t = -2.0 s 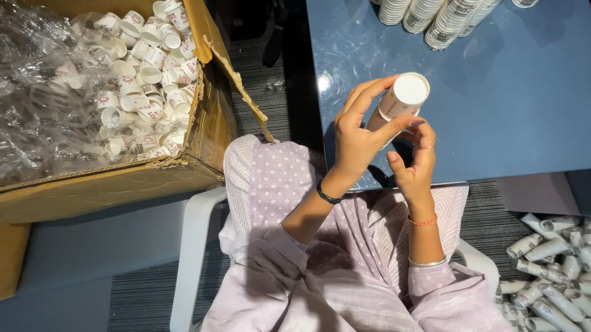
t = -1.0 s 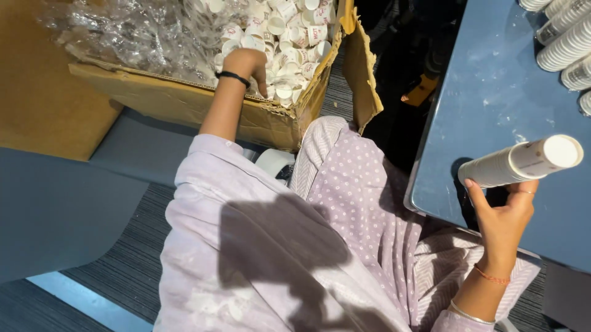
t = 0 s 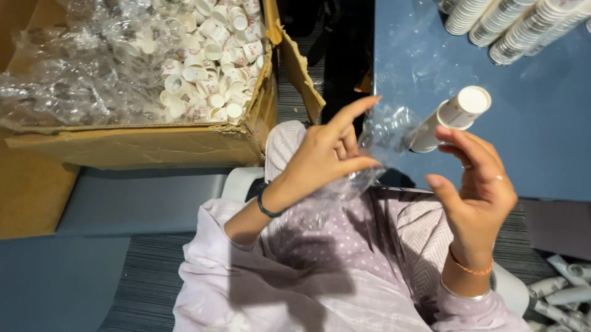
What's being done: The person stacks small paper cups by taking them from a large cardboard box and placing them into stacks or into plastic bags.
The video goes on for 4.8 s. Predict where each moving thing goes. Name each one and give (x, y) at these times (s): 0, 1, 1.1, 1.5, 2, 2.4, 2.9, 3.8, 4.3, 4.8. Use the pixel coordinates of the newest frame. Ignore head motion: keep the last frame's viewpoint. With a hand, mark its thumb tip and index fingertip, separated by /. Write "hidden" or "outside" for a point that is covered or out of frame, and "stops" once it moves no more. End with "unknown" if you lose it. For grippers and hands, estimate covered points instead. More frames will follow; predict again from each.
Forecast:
tall stack of paper cups: (449, 120) (449, 120) (449, 120) (449, 120) (449, 120) (449, 120) (446, 119) (438, 114) (436, 119) (424, 112)
clear plastic sleeve: (365, 157) (393, 175) (400, 167) (420, 103) (443, 93) (437, 94) (464, 110) (439, 111) (437, 120) (424, 114)
left hand: (377, 167)/(374, 98) (419, 141)/(423, 123) (436, 113)/(442, 109) (427, 89)/(427, 91) (426, 92)/(424, 92) (413, 109)/(406, 115) (430, 144)/(422, 91) (420, 159)/(412, 152) (432, 193)/(423, 190) (411, 164)/(410, 153)
right hand: (426, 166)/(455, 130) (474, 143)/(470, 139) (504, 118)/(496, 114) (490, 90)/(483, 94) (466, 99)/(460, 103) (448, 122)/(443, 125) (445, 140)/(448, 131) (439, 149)/(452, 151) (451, 161)/(459, 166) (433, 166)/(429, 157)

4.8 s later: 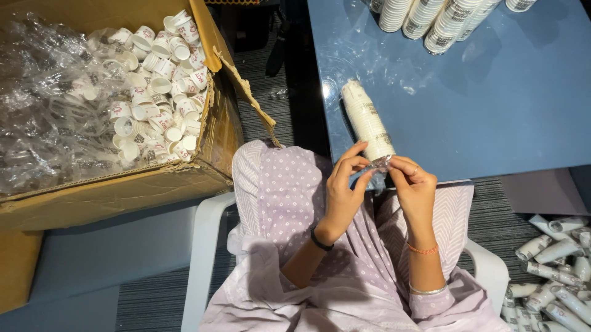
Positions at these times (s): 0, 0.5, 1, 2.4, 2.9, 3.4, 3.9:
tall stack of paper cups: (368, 122) (375, 119) (383, 121) (378, 140) (440, 89) (479, 31) (448, 26)
clear plastic sleeve: (368, 124) (375, 121) (383, 121) (378, 140) (440, 89) (478, 31) (485, 16)
left hand: (371, 171)/(367, 161) (369, 156)/(362, 143) (380, 157)/(368, 154) (386, 164)/(367, 130) (394, 167)/(371, 123) (385, 166)/(377, 144) (386, 166)/(380, 147)
right hand: (393, 166)/(387, 158) (388, 160)/(399, 153) (391, 154)/(402, 151) (384, 170)/(397, 144) (411, 127)/(441, 107) (447, 65)/(478, 63) (420, 109)/(431, 93)

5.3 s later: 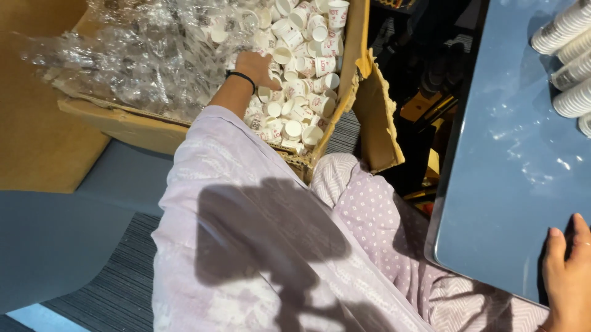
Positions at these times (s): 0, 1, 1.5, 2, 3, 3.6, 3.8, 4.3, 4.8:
short stack of nested paper cups: hidden hidden hidden hidden hidden hidden (285, 107) (310, 114) (500, 219)
left hand: (278, 92)/(266, 59) (318, 63)/(312, 56) (339, 55)/(330, 27) (357, 58)/(351, 20) (311, 39)/(298, 27) (293, 85)/(296, 81) (283, 102)/(285, 95) (313, 109)/(320, 101) (477, 207)/(487, 199)
right hand: (554, 229)/(575, 217) (572, 245)/(555, 245) (566, 253)/(584, 241) (572, 276)/(572, 267) (561, 245)/(558, 247) (559, 241)/(580, 233) (556, 242)/(582, 232) (549, 228)/(572, 216) (510, 246)/(539, 216)

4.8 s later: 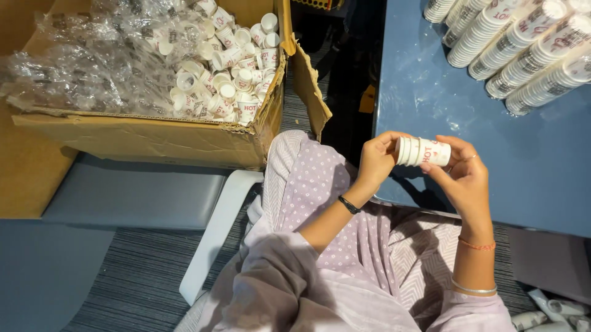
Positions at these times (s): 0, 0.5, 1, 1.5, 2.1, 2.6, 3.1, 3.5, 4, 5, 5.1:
short stack of nested paper cups: (420, 152) (410, 150) (408, 156) (409, 154) (406, 154) (421, 161) (438, 158) stops
white paper cup: (436, 153) (435, 167) (430, 168) (430, 168) (430, 168) hidden hidden hidden hidden hidden hidden
white paper cup: hidden (423, 147) (442, 154) (445, 157) hidden hidden hidden hidden hidden hidden hidden
white paper cup: hidden hidden (408, 155) (418, 152) (450, 151) hidden hidden hidden hidden hidden hidden
left hand: (405, 149)/(410, 140) (398, 148)/(401, 137) (404, 152)/(410, 142) (399, 150)/(404, 140) (403, 151)/(405, 139) (412, 157)/(413, 143) (400, 136)/(408, 133) (374, 122)/(379, 108) (271, 88)/(261, 66) (258, 116)/(260, 103) (256, 116)/(262, 102)
right hand: (427, 166)/(441, 138) (432, 176)/(444, 150) (446, 165)/(463, 146) (439, 167)/(452, 146) (452, 163)/(457, 144) (426, 172)/(440, 156) (453, 152)/(455, 137) (466, 144)/(463, 134) (459, 146)/(460, 138) (454, 147)/(455, 137) (454, 147)/(455, 137)

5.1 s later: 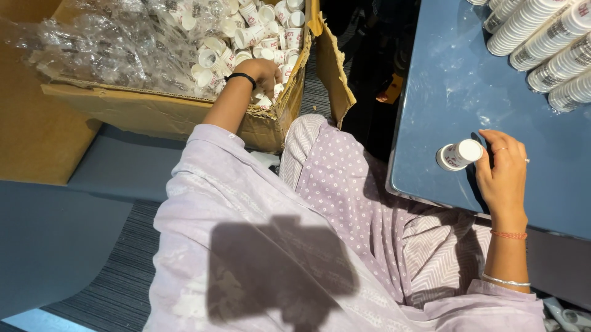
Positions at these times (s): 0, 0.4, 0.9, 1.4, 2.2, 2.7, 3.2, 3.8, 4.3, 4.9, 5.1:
handful of paper cups: hidden (267, 89) (255, 77) (242, 39) (392, 179) (388, 183) (394, 190) (388, 189) (389, 194) (388, 194) (393, 199)
white paper cup: hidden hidden hidden (249, 12) (407, 158) (531, 149) (471, 152) (470, 157) (470, 157) hidden hidden
white paper cup: hidden hidden hidden hidden hidden (406, 169) (417, 177) (422, 189) (426, 185) (472, 155) (475, 154)
white paper cup: hidden hidden hidden (253, 53) (391, 184) (390, 189) (397, 191) (389, 183) (397, 186) (396, 185) (401, 189)
left hand: (270, 101)/(277, 87) (268, 103)/(278, 90) (258, 89)/(266, 81) (242, 47)/(244, 25) (381, 174)/(390, 165) (378, 175)/(386, 166) (384, 179)/(397, 172) (379, 175)/(399, 173) (382, 179)/(396, 179) (385, 186)/(402, 186) (390, 192)/(407, 193)
right hand: (480, 148)/(482, 137) (479, 151)/(483, 138) (476, 154)/(482, 140) (517, 150)/(517, 142) (423, 208)/(419, 177) (509, 156)/(534, 145) (459, 165)/(481, 149) (425, 209)/(437, 175) (424, 205)/(426, 174) (464, 165)/(488, 134) (426, 214)/(441, 172)

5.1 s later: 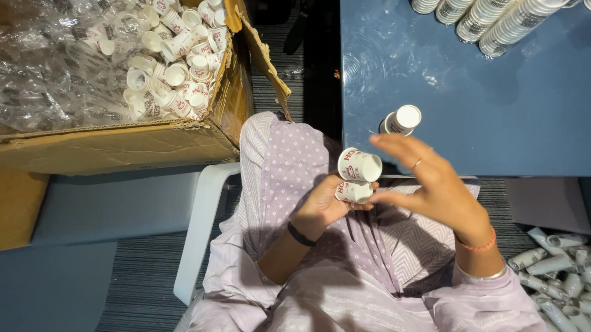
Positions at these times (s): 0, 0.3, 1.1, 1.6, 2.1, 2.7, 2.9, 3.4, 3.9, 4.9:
handful of paper cups: (357, 176) (353, 183) (368, 174) (409, 117) (412, 122) stops
white paper cup: (359, 166) (430, 125) (406, 120) hidden hidden hidden hidden hidden hidden hidden
handful of paper cups: hidden hidden hidden hidden hidden hidden hidden (208, 95) (213, 64) (404, 212)
left hand: (350, 171)/(367, 168) (346, 156)/(371, 164) (343, 157)/(363, 152) (358, 170)/(371, 164) (208, 47)/(212, 43) (214, 123)/(209, 103) (217, 116)/(217, 96) (212, 107)/(204, 99) (218, 56)/(225, 39) (394, 205)/(409, 197)
right hand: (375, 187)/(377, 143) (411, 141)/(435, 113) (369, 191)/(369, 152) (405, 124)/(419, 105) (485, 103)/(462, 95) (479, 104)/(464, 91) (478, 102)/(465, 90) (478, 102)/(465, 92) (479, 104)/(466, 97) (469, 141)/(492, 122)

